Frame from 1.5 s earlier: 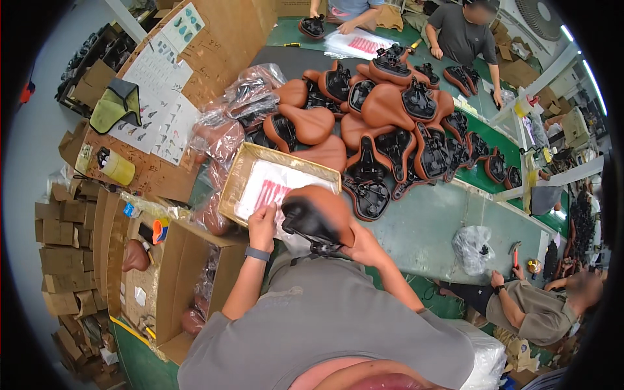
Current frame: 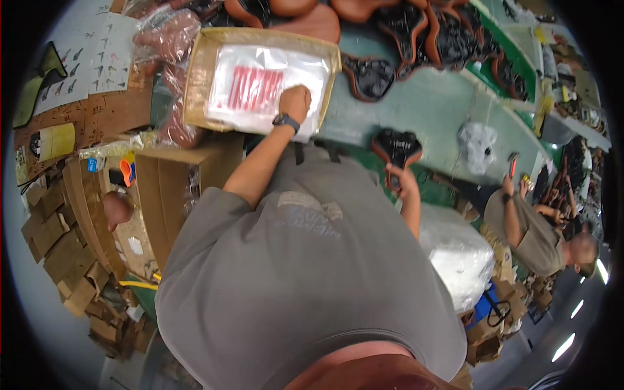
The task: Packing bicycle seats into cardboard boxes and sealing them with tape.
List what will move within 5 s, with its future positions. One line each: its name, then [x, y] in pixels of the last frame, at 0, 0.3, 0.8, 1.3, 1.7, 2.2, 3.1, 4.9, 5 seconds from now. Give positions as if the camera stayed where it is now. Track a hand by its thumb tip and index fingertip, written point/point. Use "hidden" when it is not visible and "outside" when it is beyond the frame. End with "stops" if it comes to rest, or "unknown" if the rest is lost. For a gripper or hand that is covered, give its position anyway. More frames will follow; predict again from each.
brown bicycle saddle: [396, 151] [391, 142] [296, 74] [297, 75] [246, 50] [164, 39] [164, 39] hidden hidden
brown bicycle saddle: [369, 77] [369, 77] [369, 77] [369, 77] [369, 77] [374, 85] [343, 99] [156, 50] [156, 50]
brown bicycle saddle: [291, 5] [291, 5] [291, 5] [291, 5] [291, 5] [291, 5] [291, 5] [396, 135] [397, 138]
clear plastic bag with red print: [268, 90] [266, 95] [280, 115] [258, 119] [244, 45] [161, 40] [161, 40] hidden hidden
clear plastic bag with red print: hidden hidden hidden hidden hidden [262, 78] [284, 107] [156, 50] [156, 50]
left hand: [307, 93]/[304, 93] [287, 99]/[285, 96] [284, 112]/[286, 108] [247, 84]/[251, 89] [264, 76]/[269, 70] [259, 72]/[257, 69] [304, 113]/[301, 111] [311, 103]/[306, 101] [307, 101]/[304, 102]
right hand: [387, 167]/[389, 168] [382, 168]/[382, 158] [305, 112]/[301, 102] [321, 120]/[320, 77] [284, 81]/[287, 74] [354, 77]/[356, 56] [350, 143]/[343, 126] [404, 149]/[420, 143] [404, 154]/[421, 147]

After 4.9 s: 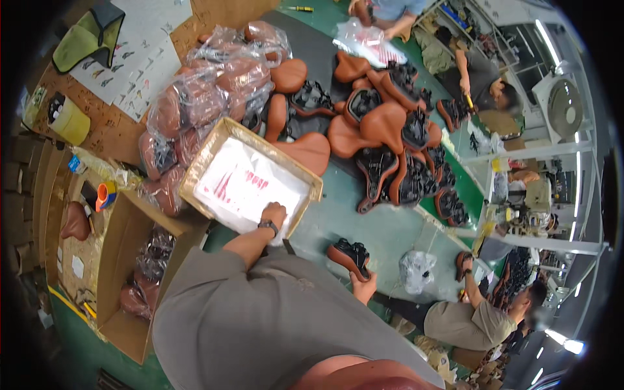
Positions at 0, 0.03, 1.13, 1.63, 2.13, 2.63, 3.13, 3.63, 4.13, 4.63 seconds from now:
brown bicycle saddle: [349, 258] [349, 261] [430, 278] [414, 239] [428, 257] [454, 248] [449, 267] stops
brown bicycle saddle: hidden hidden hidden hidden [404, 183] [404, 183] [412, 183] [350, 249] [320, 250] [286, 212]
clear plastic bag with red print: [252, 187] [249, 187] [240, 183] [238, 185] [232, 187] [230, 189] [232, 187] [238, 184] [243, 186] [244, 195]
left hand: [285, 214]/[281, 211] [283, 212]/[279, 212] [270, 200]/[271, 202] [274, 196]/[271, 198] [272, 204]/[270, 202] [270, 209]/[267, 208] [280, 205]/[279, 203] [270, 198]/[272, 198] [274, 194]/[275, 197] [270, 188]/[270, 193]
right hand: [353, 271]/[368, 268] [353, 275]/[367, 271] [433, 270]/[429, 266] [395, 247]/[379, 237] [404, 263]/[411, 266] [434, 251]/[444, 250] [414, 170]/[421, 179] [362, 270]/[352, 256] [315, 275]/[336, 264] [284, 244]/[301, 226]

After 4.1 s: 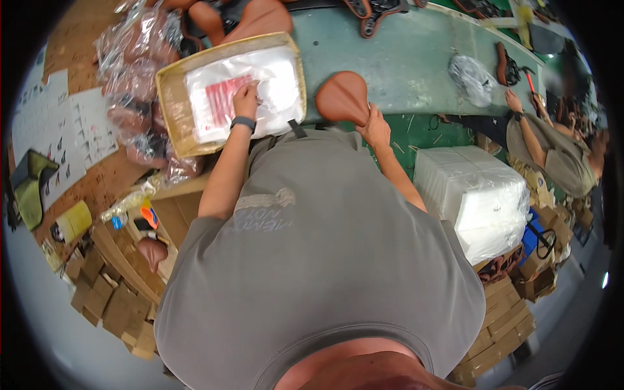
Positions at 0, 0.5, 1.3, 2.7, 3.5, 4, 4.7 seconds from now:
brown bicycle saddle: [344, 98] [273, 89] [96, 82] [96, 82] [96, 82] [96, 82] hidden
brown bicycle saddle: [261, 19] [261, 19] [270, 16] [353, 83] [225, 41] [234, 32] [105, 41]
clear plastic bag with red print: [239, 97] [248, 102] [93, 84] [93, 84] [93, 84] [93, 84] hidden
clear plastic bag with red print: hidden hidden [238, 92] [240, 100] [213, 98] [174, 49] [99, 45]
left hand: [254, 82]/[259, 84] [253, 81]/[257, 84] [65, 112]/[53, 123] [259, 89]/[262, 92] [201, 86]/[208, 83] [138, 25]/[146, 23] [38, 92]/[42, 92]
right hand: [359, 128]/[374, 104] [295, 120]/[300, 89] [238, 45]/[241, 32] [351, 121]/[355, 104] [225, 71]/[227, 63] [243, 37]/[225, 11] outside

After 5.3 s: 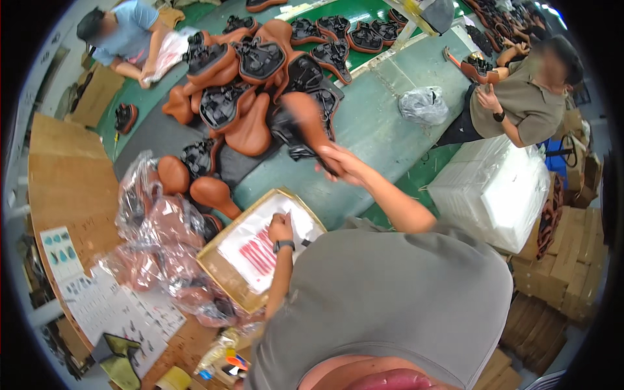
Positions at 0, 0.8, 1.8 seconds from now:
brown bicycle saddle: [300, 125] [358, 208] [207, 257]
clear plastic bag with red print: [268, 247] [270, 244] [210, 262]
left hand: [289, 214]/[282, 216] [296, 220]/[296, 220] [226, 281]/[226, 273]
right hand: [320, 152]/[315, 152] [369, 221]/[368, 214] [254, 248]/[232, 219]

